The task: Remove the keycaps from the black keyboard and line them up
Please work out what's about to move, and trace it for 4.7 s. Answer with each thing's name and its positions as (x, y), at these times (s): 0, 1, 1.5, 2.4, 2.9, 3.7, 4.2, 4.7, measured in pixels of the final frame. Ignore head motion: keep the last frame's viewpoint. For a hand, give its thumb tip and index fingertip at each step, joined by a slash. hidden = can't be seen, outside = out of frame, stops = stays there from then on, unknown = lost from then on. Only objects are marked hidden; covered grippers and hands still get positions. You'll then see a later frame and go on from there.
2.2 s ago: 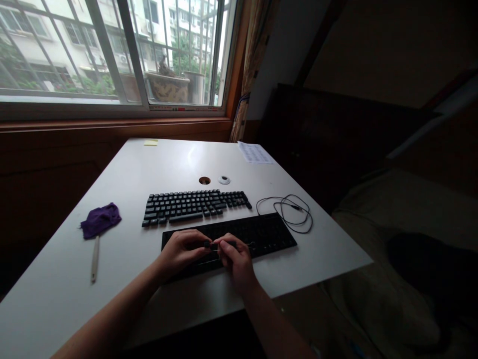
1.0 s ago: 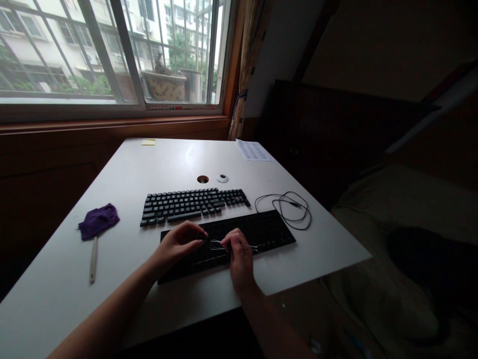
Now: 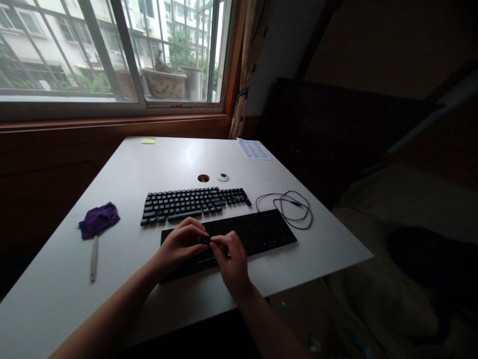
wire keycap puller: (228, 251) (222, 253) (222, 253) (225, 252) (224, 253) (238, 210) (238, 209) (236, 215)
black keycap: (205, 240) (208, 240) (207, 239) (208, 236) (207, 238) (228, 211) stops
left hand: (205, 246)/(206, 239) (206, 245)/(204, 232) (205, 245)/(204, 231) (200, 236)/(203, 231) (193, 234)/(198, 231) (193, 237)/(201, 238) stops
right hand: (215, 245)/(213, 242) (213, 247)/(210, 239) (211, 247)/(209, 238) (214, 245)/(212, 236) (213, 246)/(210, 237) (233, 213)/(229, 210) (234, 211)/(229, 207) (233, 216)/(227, 212)

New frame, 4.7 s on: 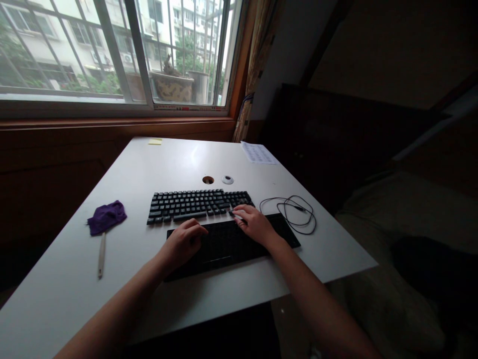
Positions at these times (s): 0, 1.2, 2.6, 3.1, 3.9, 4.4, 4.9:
wire keycap puller: (240, 217) (238, 220) (288, 213) (319, 244) (311, 250) (288, 246) (282, 242)
right hand: (237, 219)/(231, 214) (234, 216)/(229, 209) (287, 210)/(277, 210) (326, 232)/(308, 238) (315, 237)/(305, 252) (279, 238)/(285, 255) (272, 235)/(279, 252)

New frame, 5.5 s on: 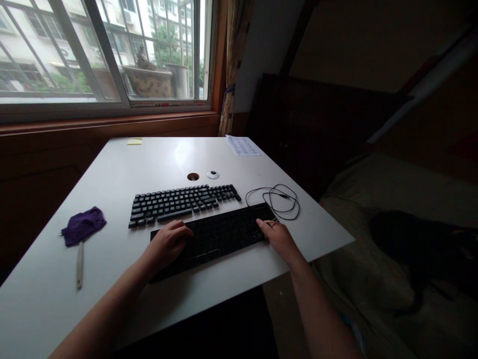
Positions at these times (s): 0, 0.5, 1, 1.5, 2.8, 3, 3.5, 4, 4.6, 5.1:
wire keycap puller: (269, 224) (269, 226) (264, 232) (270, 227) (218, 233) (217, 235) (210, 240) (217, 239) (235, 233) (215, 251)
black keycap: hidden hidden hidden (256, 237) (197, 238) (199, 242) (195, 238) (195, 244) (194, 237) (197, 238)
left hand: (180, 239)/(192, 239) (180, 240)/(192, 239) (180, 239)/(193, 238) (180, 239)/(193, 238) (197, 243)/(199, 239) (199, 247)/(200, 242) (193, 243)/(196, 237) (193, 247)/(197, 243) (193, 242)/(197, 235) (195, 243)/(200, 238)
right hand: (259, 220)/(268, 236) (261, 220)/(268, 235) (253, 227)/(261, 239) (259, 223)/(265, 236) (214, 224)/(212, 240) (215, 225)/(215, 239) (215, 227)/(208, 244) (215, 231)/(214, 247) (228, 227)/(220, 230) (204, 246)/(198, 234)

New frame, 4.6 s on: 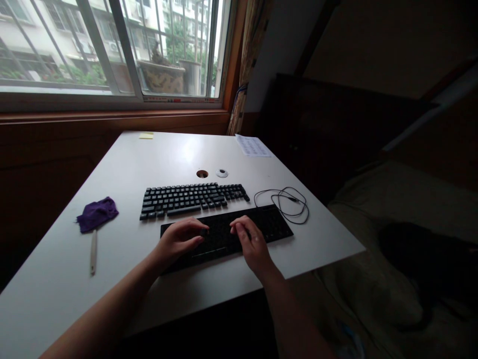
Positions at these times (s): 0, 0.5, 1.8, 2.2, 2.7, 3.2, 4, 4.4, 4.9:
wire keycap puller: (246, 232) (226, 249) (242, 203) (242, 202) (241, 211) (240, 211) (238, 212) stops
black keycap: (205, 233) (207, 235) (235, 202) (234, 203) (232, 203) hidden hidden hidden hidden
right hand: (239, 226)/(231, 228) (214, 243)/(209, 231) (237, 205)/(234, 202) (237, 203)/(233, 199) (238, 208)/(231, 204) (235, 207)/(229, 203) (233, 209)/(227, 204) stops

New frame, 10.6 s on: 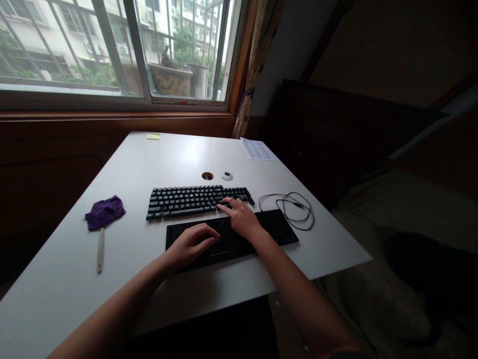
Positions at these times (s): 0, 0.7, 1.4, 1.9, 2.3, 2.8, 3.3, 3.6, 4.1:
wire keycap puller: hidden hidden (268, 222) (303, 237) (288, 237) (287, 234) (289, 235) (276, 232) (238, 236)
black keycap: hidden hidden hidden hidden hidden hidden (272, 242) (255, 236) (217, 239)
right hand: (232, 214)/(218, 206) (228, 215)/(213, 207) (264, 217)/(257, 210) (306, 228)/(292, 234) (278, 229)/(282, 241) (276, 227)/(280, 243) (278, 226)/(285, 245) (266, 224)/(272, 244) (228, 232)/(230, 248)

